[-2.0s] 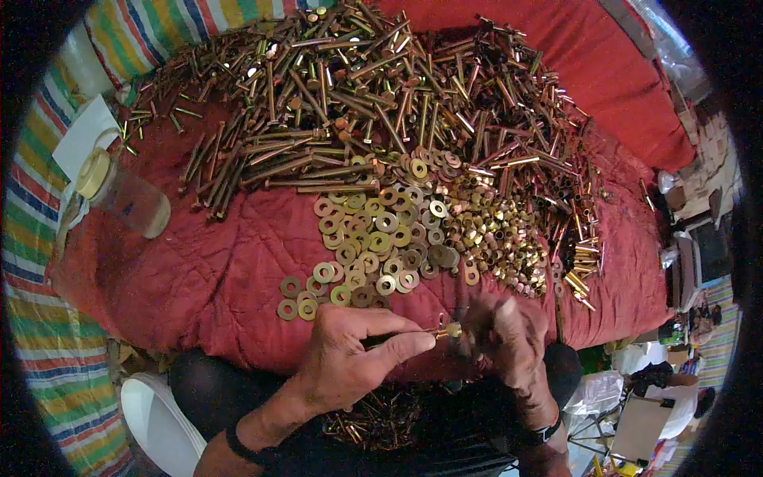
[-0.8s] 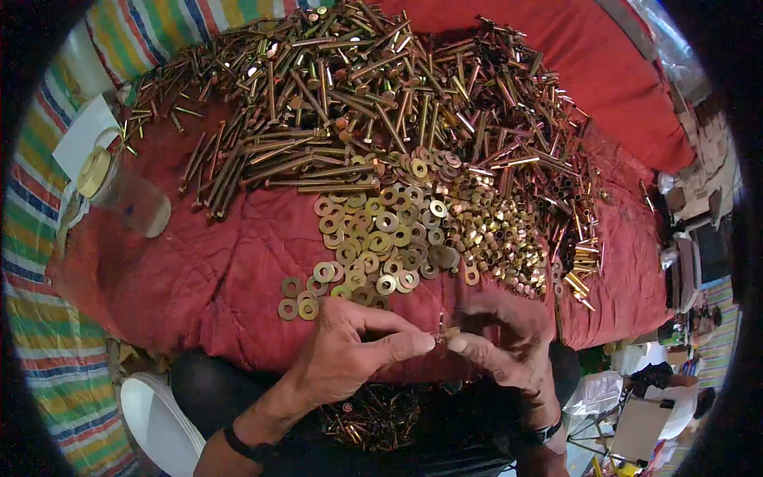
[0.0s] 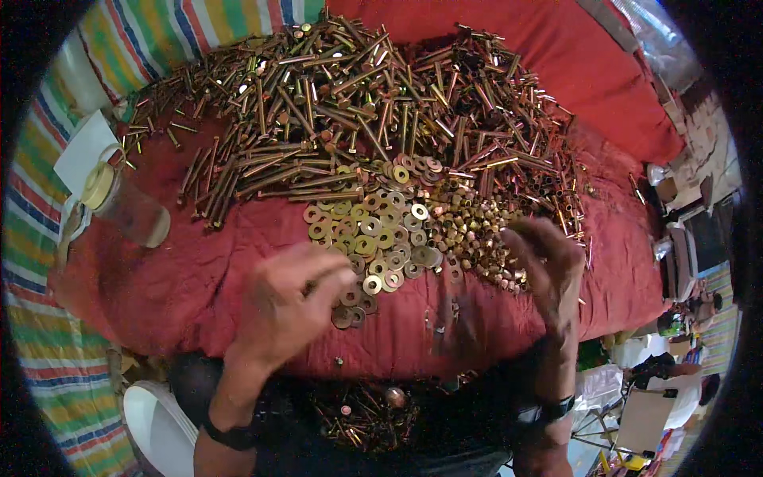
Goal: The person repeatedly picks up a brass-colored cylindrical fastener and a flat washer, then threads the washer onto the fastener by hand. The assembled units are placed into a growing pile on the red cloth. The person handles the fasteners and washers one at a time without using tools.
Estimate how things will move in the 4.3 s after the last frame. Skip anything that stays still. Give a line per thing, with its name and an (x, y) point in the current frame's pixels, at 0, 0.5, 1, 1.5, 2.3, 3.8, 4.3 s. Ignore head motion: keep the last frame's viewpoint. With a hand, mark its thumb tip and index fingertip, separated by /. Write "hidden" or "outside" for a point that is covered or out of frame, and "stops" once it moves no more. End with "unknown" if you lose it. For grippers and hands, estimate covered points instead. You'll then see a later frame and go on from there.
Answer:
brass hex bolt: hidden hidden hidden (326, 285) (343, 295) (375, 316) (376, 313)
brass sleeve tube: hidden hidden hidden (410, 285) hidden (419, 310) hidden
left hand: (357, 287)/(350, 280) (308, 205)/(328, 172) (323, 211)/(332, 186) (320, 285)/(317, 279) (343, 296)/(338, 288) (375, 325)/(379, 316) (376, 321)/(373, 312)
right hand: (511, 239)/(508, 227) (502, 183)/(490, 160) (496, 231)/(489, 229) (413, 298)/(409, 276) (418, 286)/(409, 257) (426, 311)/(422, 293) (441, 283)/(434, 276)

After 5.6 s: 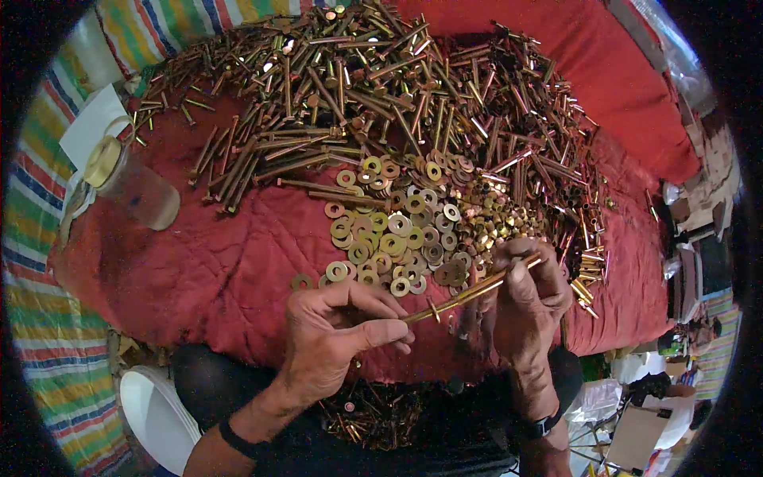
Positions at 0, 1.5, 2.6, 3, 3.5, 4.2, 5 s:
brass hex bolt: (399, 321) (388, 322) (403, 340) (404, 344) (404, 344) (403, 340) hidden
brass hex bolt: (348, 199) (348, 199) (348, 199) (348, 199) (348, 199) (348, 199) (366, 203)
left hand: (399, 327)/(395, 319) (411, 322)/(409, 320) (415, 347)/(415, 339) (416, 351)/(419, 345) (414, 351)/(417, 348) (412, 346)/(413, 350) (340, 212)/(358, 191)
right hand: (511, 265)/(506, 247) (486, 283)/(481, 263) (452, 346)/(461, 328) (441, 353)/(451, 328) (449, 343)/(458, 340) (435, 356)/(448, 342) (540, 198)/(534, 177)

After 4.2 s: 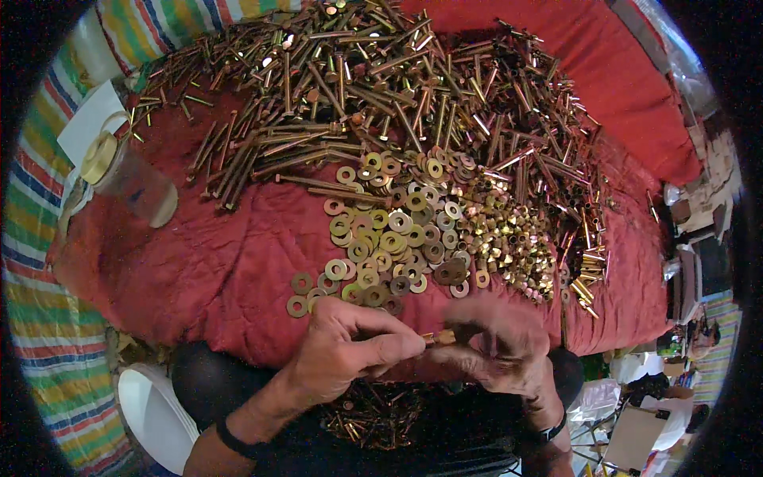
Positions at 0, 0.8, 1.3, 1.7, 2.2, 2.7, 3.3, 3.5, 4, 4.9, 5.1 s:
brass hex bolt: (348, 196) (368, 200) (348, 177) (330, 157) (380, 279) (358, 292) (362, 280) (371, 282) (393, 259) (402, 314) (413, 307)
brass sleeve tube: hidden hidden (541, 200) (466, 257) stops
brass sleeve tube: hidden hidden hidden hidden hidden hidden hidden (436, 273) (438, 280) (461, 302) (466, 295)
flat brass washer: hidden hidden hidden hidden hidden hidden hidden hidden (420, 292) (442, 298) (421, 303)
left hand: (412, 346)/(413, 350) (340, 209)/(358, 188) (341, 186)/(354, 174) (330, 159)/(336, 153) (385, 278)/(377, 259) (355, 295)/(350, 283) (352, 275)/(358, 272) (359, 277)/(364, 274) (377, 258)/(379, 253) (408, 324)/(423, 313) (414, 314)/(411, 302)
right hand: (435, 356)/(449, 342) (542, 197)/(535, 176) (554, 187)/(547, 173) (500, 228)/(508, 196) (524, 197)/(534, 182) (519, 192)/(532, 164) (498, 256)/(477, 242) (434, 298)/(434, 268) (430, 297)/(433, 285) (445, 318)/(452, 290) (530, 261)/(497, 267)

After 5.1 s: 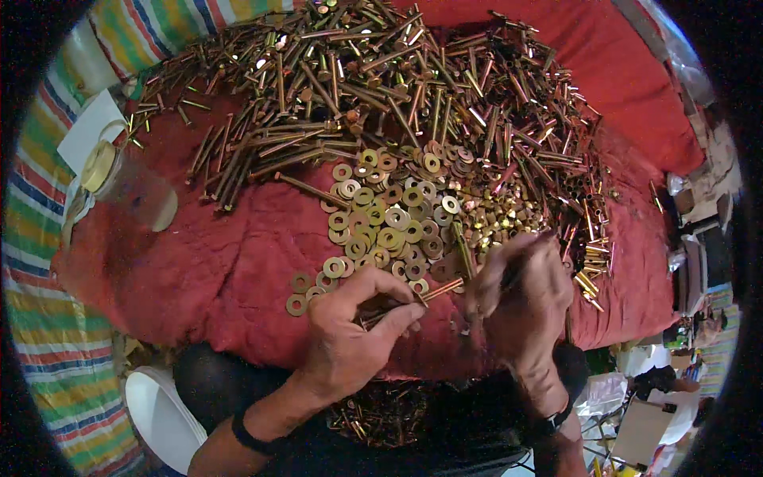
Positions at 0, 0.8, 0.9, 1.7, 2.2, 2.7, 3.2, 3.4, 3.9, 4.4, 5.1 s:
brass hex bolt: (411, 303) (400, 314) (397, 318) (397, 316) (398, 314) (405, 322) (410, 326) (418, 328) (413, 328) stops
brass sleeve tube: (466, 290) (489, 260) (463, 273) hidden hidden hidden hidden hidden hidden hidden hidden
small brass nut: hidden hidden hidden hidden hidden (457, 313) (457, 322) (462, 321) (458, 323) (457, 325) (439, 344)
left hand: (413, 310)/(410, 299) (408, 302)/(422, 286) (404, 292)/(423, 280) (414, 310)/(421, 301) (418, 314)/(419, 306) (416, 317)/(420, 325) (423, 333)/(421, 328) (430, 333)/(427, 325) (428, 332)/(424, 329) (427, 332)/(425, 335) (436, 337)/(433, 342)
right hand: (529, 255)/(496, 261) (482, 259)/(493, 224) (459, 275)/(471, 237) (491, 268)/(493, 259) (491, 276)/(490, 266) (459, 330)/(459, 300) (456, 335)/(458, 304) (473, 304)/(474, 310) (457, 328)/(460, 300) (454, 338)/(455, 298) (446, 348)/(446, 303)

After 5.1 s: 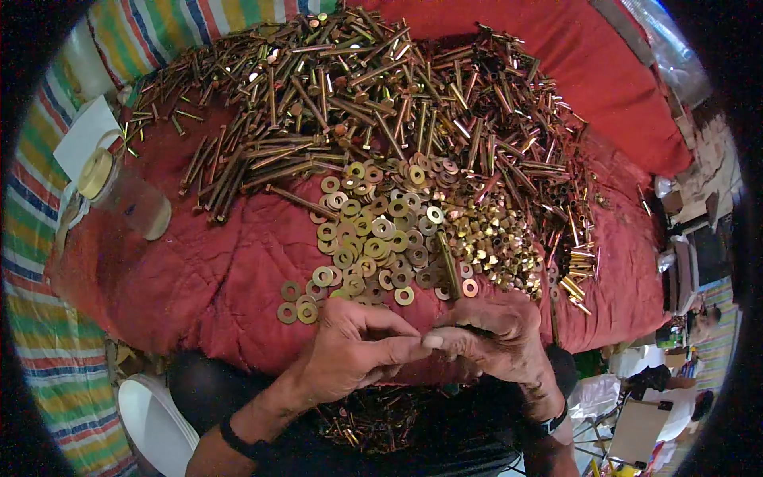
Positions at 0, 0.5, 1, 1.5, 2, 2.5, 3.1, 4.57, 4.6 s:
brass hex bolt: (399, 339) (374, 343) (374, 343) (374, 343) (369, 345) (352, 390) stops
small brass nut: (424, 348) (411, 362) (411, 362) (411, 362) (388, 359) hidden hidden hidden hidden
brass hex bolt: (302, 202) (302, 202) (300, 221) (299, 246) (327, 283) (372, 298) (392, 314) (387, 320) (386, 322)
brass sleeve tube: hidden hidden hidden (427, 309) (435, 315) (445, 322) (470, 300) (475, 279) (455, 290)
flat brass washer: hidden hidden hidden hidden hidden hidden (440, 296) (413, 313) (404, 318)
left hand: (422, 342)/(420, 347) (377, 308)/(387, 298) (294, 229)/(314, 204) (309, 241)/(303, 237) (333, 275)/(329, 274) (379, 283)/(374, 268) (402, 317)/(399, 301) (394, 306)/(399, 293) (390, 301)/(398, 287)
right hand: (432, 352)/(431, 309) (495, 260)/(491, 249) (509, 200)/(498, 178) (421, 324)/(426, 294) (417, 357)/(410, 337) (421, 338)/(416, 328) (452, 314)/(457, 292) (453, 280)/(465, 248) (444, 288)/(452, 255)

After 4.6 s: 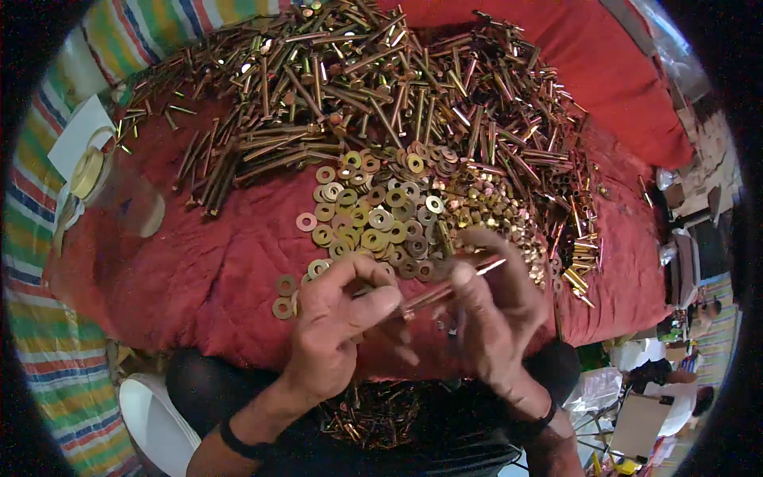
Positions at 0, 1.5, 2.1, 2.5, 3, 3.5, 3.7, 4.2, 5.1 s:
brass hex bolt: (384, 317) (380, 312) (388, 322) (391, 319) (395, 325) (388, 325) (389, 336) (358, 418) hidden
small brass nut: hidden (473, 261) (441, 319) (442, 314) (446, 321) (437, 326) (429, 333) (384, 400) hidden
left hand: (388, 296)/(397, 280) (399, 303)/(399, 304) (406, 326)/(400, 329) (409, 324)/(402, 322) (413, 325)/(407, 328) (412, 326)/(405, 329) (401, 339)/(390, 331) (393, 334)/(359, 338) (261, 188)/(261, 156)
right hand: (444, 282)/(453, 246) (477, 279)/(475, 257) (442, 333)/(443, 309) (464, 307)/(464, 303) (439, 334)/(436, 296) (437, 330)/(444, 319) (475, 268)/(483, 304) (512, 214)/(508, 219) (524, 178)/(524, 163)

